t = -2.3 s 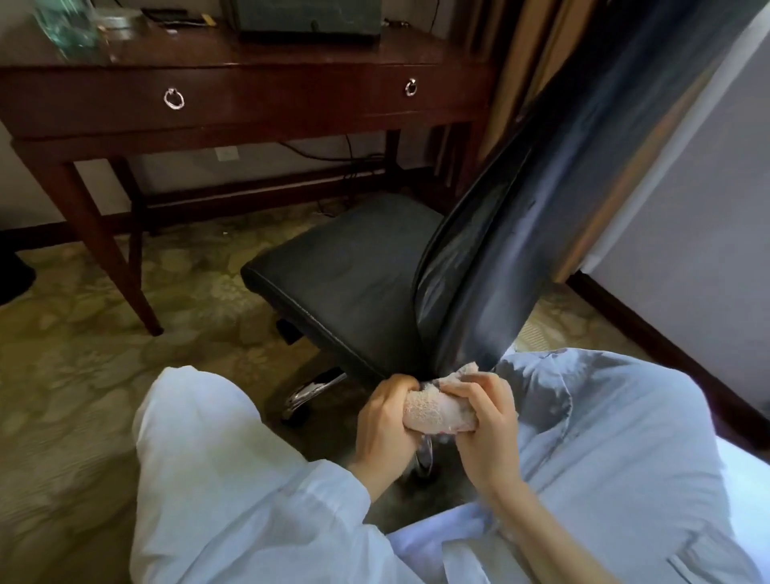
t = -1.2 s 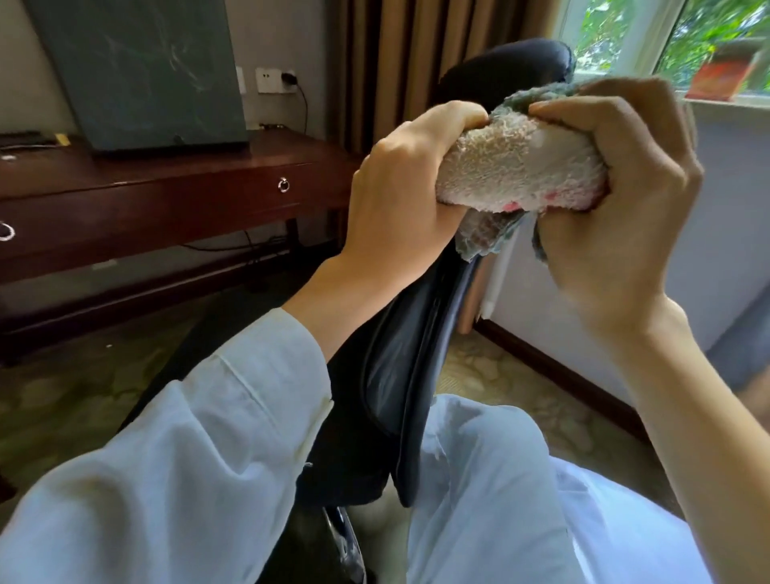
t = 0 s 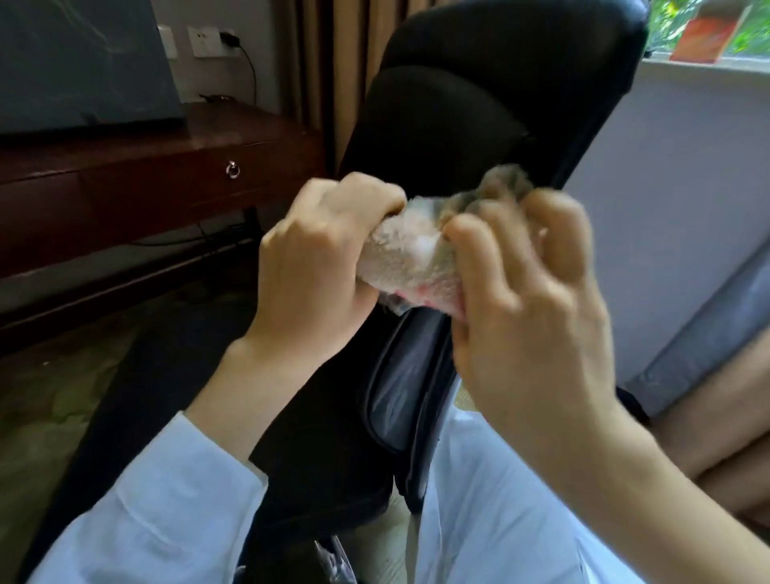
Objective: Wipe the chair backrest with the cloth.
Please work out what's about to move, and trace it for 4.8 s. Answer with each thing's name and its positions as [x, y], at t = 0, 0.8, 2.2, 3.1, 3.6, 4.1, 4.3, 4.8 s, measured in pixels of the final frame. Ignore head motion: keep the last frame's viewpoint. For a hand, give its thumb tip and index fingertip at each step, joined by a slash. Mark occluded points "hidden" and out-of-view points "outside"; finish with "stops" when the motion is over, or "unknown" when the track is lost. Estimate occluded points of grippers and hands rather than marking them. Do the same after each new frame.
folded beige and grey cloth: [421, 253] [379, 445] [424, 345] [427, 347] [456, 209] [434, 307] [420, 373] [431, 297]
black leather office chair: [373, 349] [362, 333] [376, 279] [377, 277] [393, 307] [376, 256] [373, 293] [385, 249]
left hand: [386, 232]/[395, 204] [358, 439]/[370, 412] [378, 348]/[394, 313] [393, 342]/[413, 316] [413, 205]/[430, 170] [397, 301]/[414, 272] [394, 364]/[408, 345] [404, 293]/[405, 274]
right hand: [499, 251]/[481, 224] [426, 442]/[403, 438] [474, 333]/[459, 320] [456, 351]/[449, 334] [503, 225]/[493, 188] [470, 318]/[463, 295] [442, 380]/[437, 364] [472, 295]/[465, 276]

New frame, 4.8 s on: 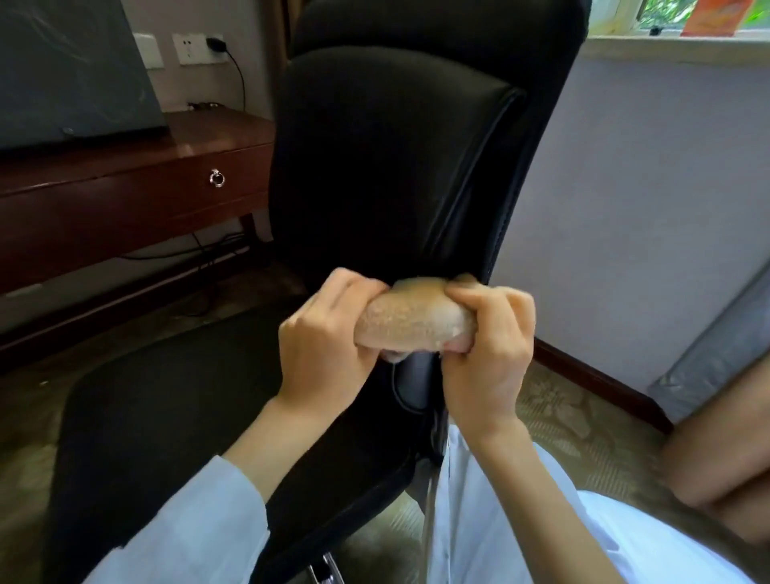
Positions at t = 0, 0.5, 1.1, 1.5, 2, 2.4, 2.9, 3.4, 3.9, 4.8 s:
folded beige and grey cloth: [414, 317] [417, 296] [397, 441] [397, 438] [445, 250] [415, 355] [398, 455] [396, 444] [257, 561] outside
black leather office chair: [367, 259] [352, 240] [351, 327] [351, 327] [372, 368] [340, 291] [347, 343] stops
left hand: [383, 313]/[383, 290] [377, 296]/[387, 278] [380, 428]/[387, 421] [381, 423]/[389, 410] [393, 239]/[400, 221] [373, 348]/[383, 333] [382, 452]/[386, 438] [376, 443]/[381, 430] [232, 566]/[243, 555] outside
right hand: [463, 313]/[453, 291] [463, 295]/[454, 282] [426, 457]/[420, 454] [431, 456]/[420, 445] [498, 239]/[489, 228] [450, 359]/[443, 348] [426, 468]/[418, 461] [422, 467]/[413, 450] [288, 580]/[287, 546] outside

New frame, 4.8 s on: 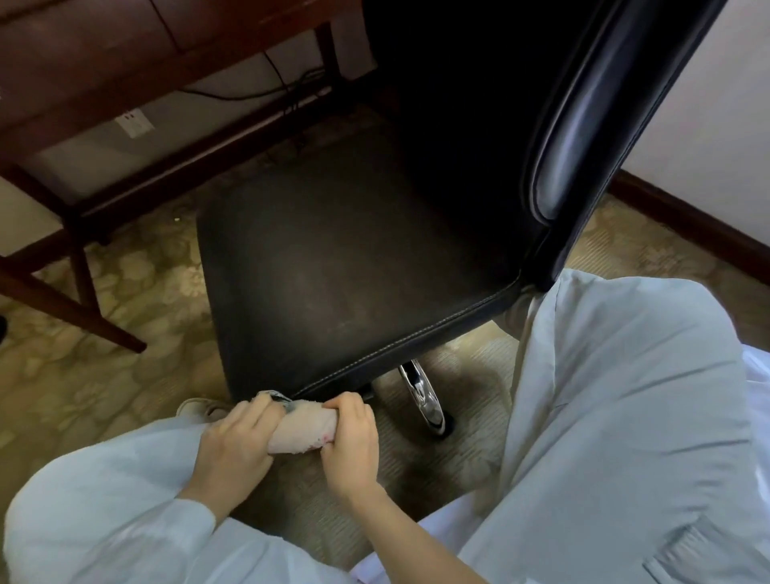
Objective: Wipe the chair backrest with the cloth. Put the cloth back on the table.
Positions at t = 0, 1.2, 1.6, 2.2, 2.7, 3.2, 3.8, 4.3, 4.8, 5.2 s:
folded beige and grey cloth: [301, 425] [380, 369] [331, 401] [487, 292] [316, 402] [249, 451] [232, 436] [217, 409] [209, 383] [166, 310]
black leather office chair: [451, 187] [451, 187] [451, 187] [451, 187] [452, 188] [461, 151] stops
left hand: [278, 450]/[279, 419] [342, 400]/[354, 363] [296, 417]/[307, 386] [446, 296]/[466, 269] [293, 428]/[296, 396] [233, 467]/[221, 436] [193, 482]/[182, 451] [179, 432]/[172, 400] [168, 406]/[154, 372] [120, 330]/[104, 303]
right hand: [320, 427]/[321, 412] [398, 367]/[401, 357] [352, 409]/[354, 390] [509, 312]/[508, 285] [331, 408]/[340, 386] [257, 454]/[267, 438] [254, 429]/[259, 413] [251, 397]/[253, 370] [247, 367]/[245, 336] [217, 300]/[204, 265]

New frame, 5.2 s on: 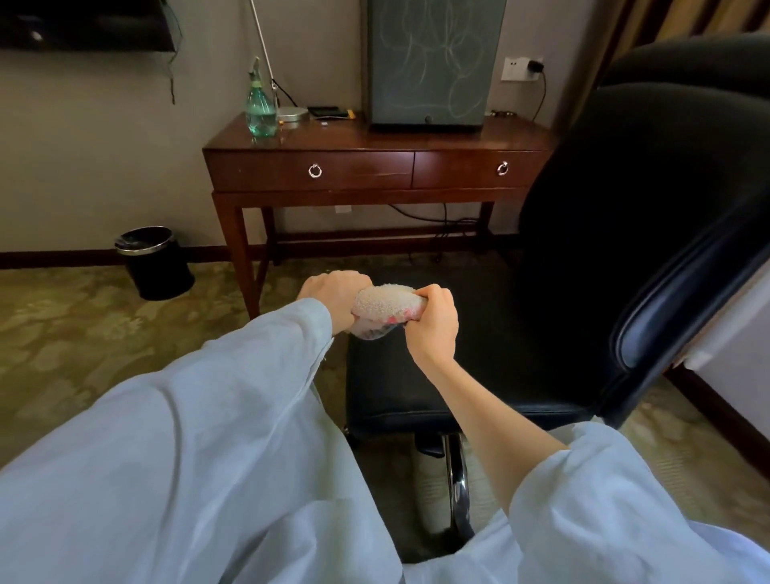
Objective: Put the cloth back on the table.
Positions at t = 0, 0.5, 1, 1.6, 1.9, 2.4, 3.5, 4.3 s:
folded beige and grey cloth: [386, 307] [363, 252] [331, 127] [282, 36] [282, 30] [279, 11] [295, 54] [318, 134]
left hand: [366, 305]/[367, 290] [351, 250]/[348, 237] [316, 121]/[315, 118] [265, 36]/[269, 29] [266, 29]/[268, 21] [264, 8]/[263, 0] [278, 59]/[284, 49] [297, 136]/[307, 132]
right hand: [408, 315]/[413, 295] [384, 264]/[380, 243] [356, 142]/[350, 122] [310, 48]/[303, 29] [308, 41]/[301, 22] [309, 24]/[301, 3] [310, 59]/[307, 48] [330, 136]/[327, 131]

